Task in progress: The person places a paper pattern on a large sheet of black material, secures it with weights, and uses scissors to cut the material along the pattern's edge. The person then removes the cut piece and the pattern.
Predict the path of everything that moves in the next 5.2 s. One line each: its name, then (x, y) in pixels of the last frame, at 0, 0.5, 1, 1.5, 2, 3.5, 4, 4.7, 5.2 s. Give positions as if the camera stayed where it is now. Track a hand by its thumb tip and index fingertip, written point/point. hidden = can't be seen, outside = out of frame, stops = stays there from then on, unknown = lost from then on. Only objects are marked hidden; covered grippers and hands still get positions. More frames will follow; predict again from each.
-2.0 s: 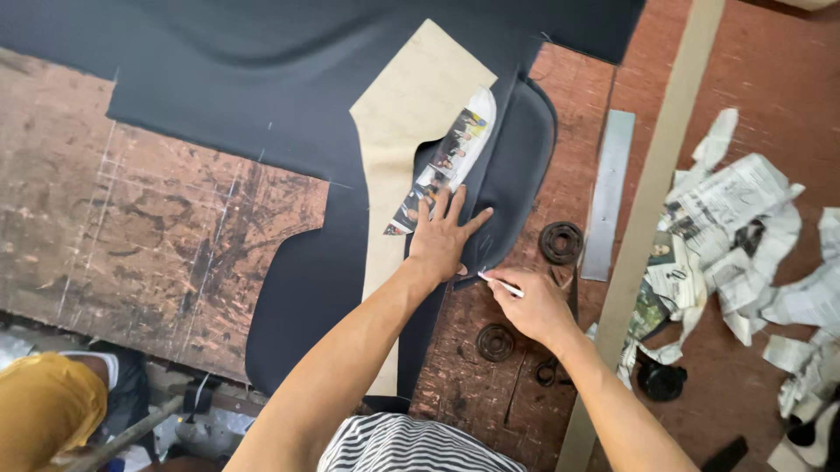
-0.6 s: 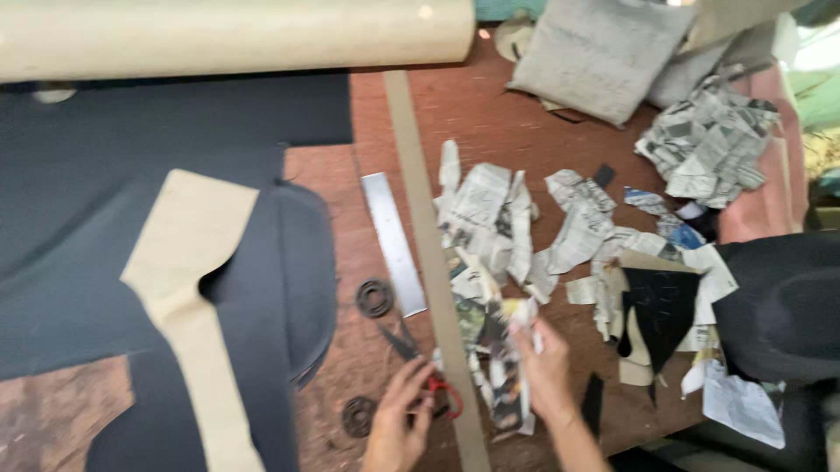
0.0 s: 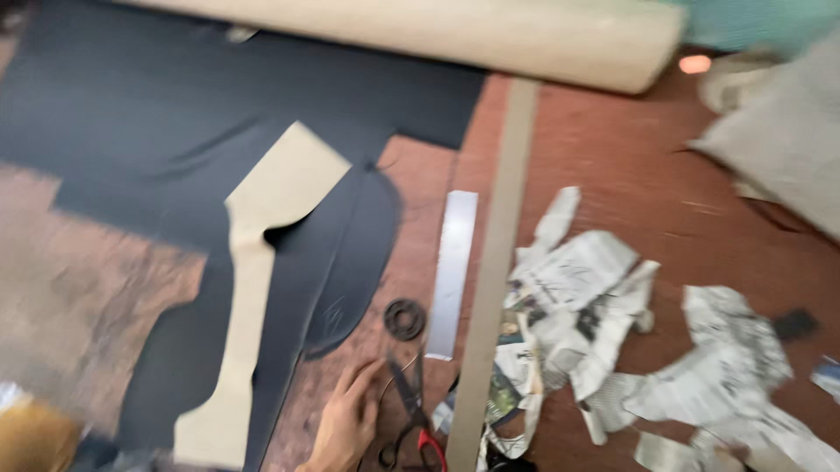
beige paper pattern: (252, 269) (252, 269) (161, 298) (169, 323) (188, 328) (209, 317) (186, 338) stops
white marking pen: hidden hidden (547, 337) (273, 422) (237, 345) (213, 457) (213, 456) (217, 458) (218, 462)
curved black leather piece: (357, 262) (357, 262) (357, 262) (357, 262) (295, 245) (311, 273) stops
left hand: (366, 398)/(378, 366) (354, 409)/(356, 378) (160, 394)/(144, 362) (158, 290)/(138, 246) (207, 287)/(192, 233) (224, 263)/(215, 216) (185, 314)/(188, 265) stops

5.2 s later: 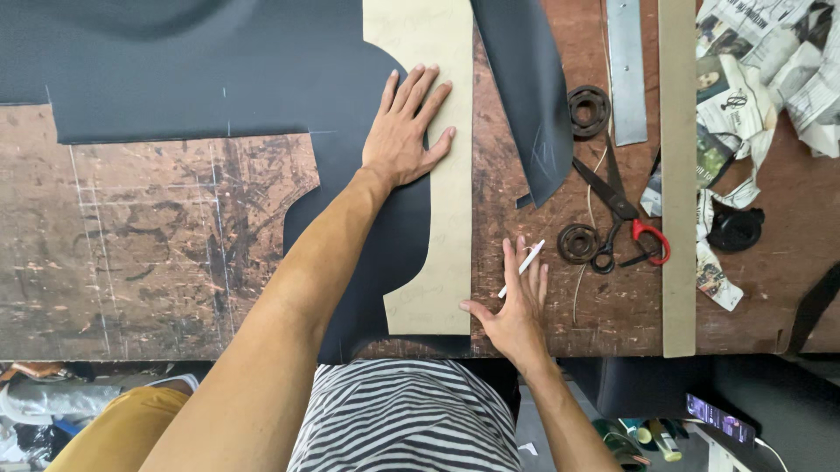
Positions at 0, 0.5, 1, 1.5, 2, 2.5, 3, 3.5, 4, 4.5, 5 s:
beige paper pattern: (453, 164) (454, 162) (454, 167) (461, 126) stops
white marking pen: (522, 267) (524, 266) (524, 265) (544, 265) (616, 235) (477, 276) (634, 150) (635, 80) (562, 137) (578, 112) (725, 43)
small metal bearing: (577, 244) (577, 244) (577, 244) (577, 244) (580, 241) (450, 287) stops
large metal bearing: (587, 111) (587, 111) (587, 111) (587, 111) (587, 111) (587, 111) (587, 111) (600, 100) (519, 153) (474, 175) (474, 175)
flat silver metal bar: (626, 59) (626, 59) (626, 59) (626, 59) (626, 59) (626, 59) (626, 59) (626, 59) (626, 59) (626, 59) outside
right hand: (460, 306)/(511, 239) (461, 304)/(512, 237) (462, 308)/(511, 237) (486, 284)/(520, 236) (555, 255)/(595, 215) (431, 309)/(453, 265) (591, 179)/(614, 125) (589, 138)/(610, 67) (499, 182)/(532, 118) (526, 140)/(545, 109) (621, 78)/(679, 47)

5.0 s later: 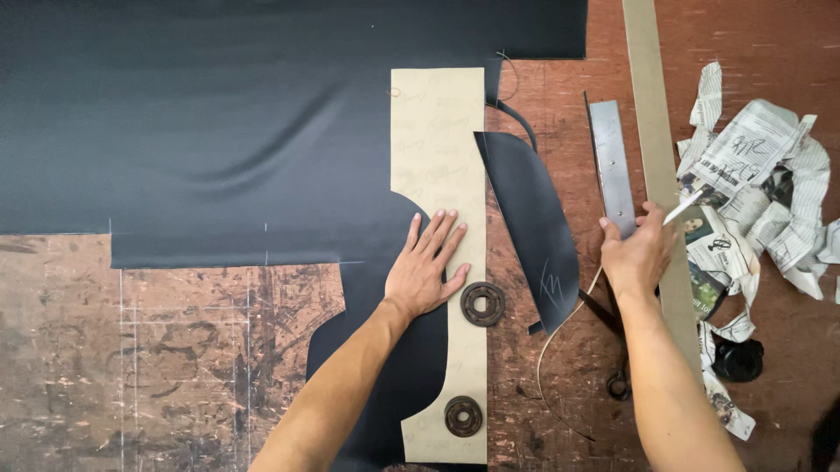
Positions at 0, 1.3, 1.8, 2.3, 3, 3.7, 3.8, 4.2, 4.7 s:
white marking pen: (682, 207) (517, 179) (616, 178) (518, 205) (544, 215) (572, 218) stops
flat silver metal bar: (613, 168) (456, 168) (452, 154) (450, 157) (449, 176) (461, 195) stops
curved black leather piece: (533, 226) (533, 226) (610, 183) (622, 196) stops
red and black scissors: (614, 334) (614, 334) (614, 334) (614, 334) (614, 334) (637, 369) (634, 366) (621, 433) outside
left hand: (468, 268)/(463, 222) (470, 269)/(448, 217) (469, 262)/(457, 212) (440, 203)/(437, 174) (441, 212)/(435, 169) (437, 409)/(437, 387) (464, 380)/(458, 355) (451, 428)/(450, 416) outside
right hand: (603, 227)/(647, 207) (482, 195)/(484, 179) (575, 198)/(582, 173) (478, 241)/(496, 205) (516, 242)/(527, 219) (625, 397)/(640, 371) (628, 400)/(643, 368) outside/(631, 431) outside

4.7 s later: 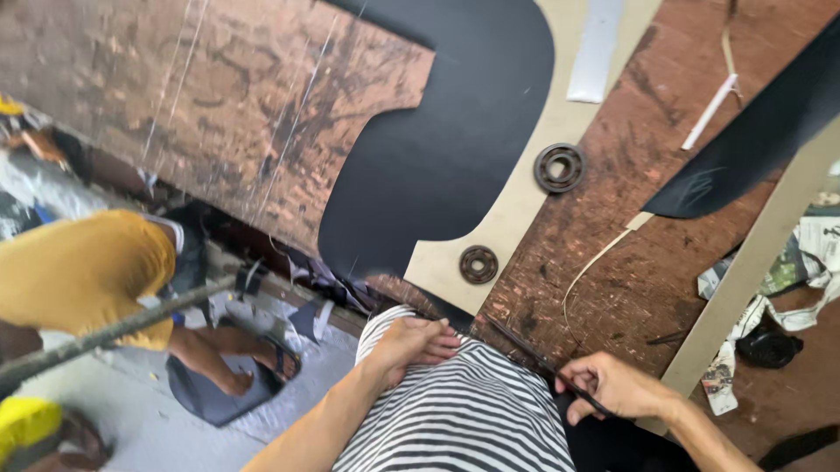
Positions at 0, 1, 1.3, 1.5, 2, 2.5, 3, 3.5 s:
red and black scissors: (542, 363) (531, 351) (527, 353) (524, 354) (518, 355) (514, 356) (516, 358) (518, 361)
left hand: (443, 321)/(452, 335) (453, 333)/(454, 336) stops
right hand: (565, 423)/(560, 399) (553, 408)/(552, 380) (550, 408)/(550, 381) (546, 410)/(546, 381) (538, 410)/(537, 381) (535, 413)/(535, 384) (536, 414)/(538, 384) (536, 414)/(541, 388)

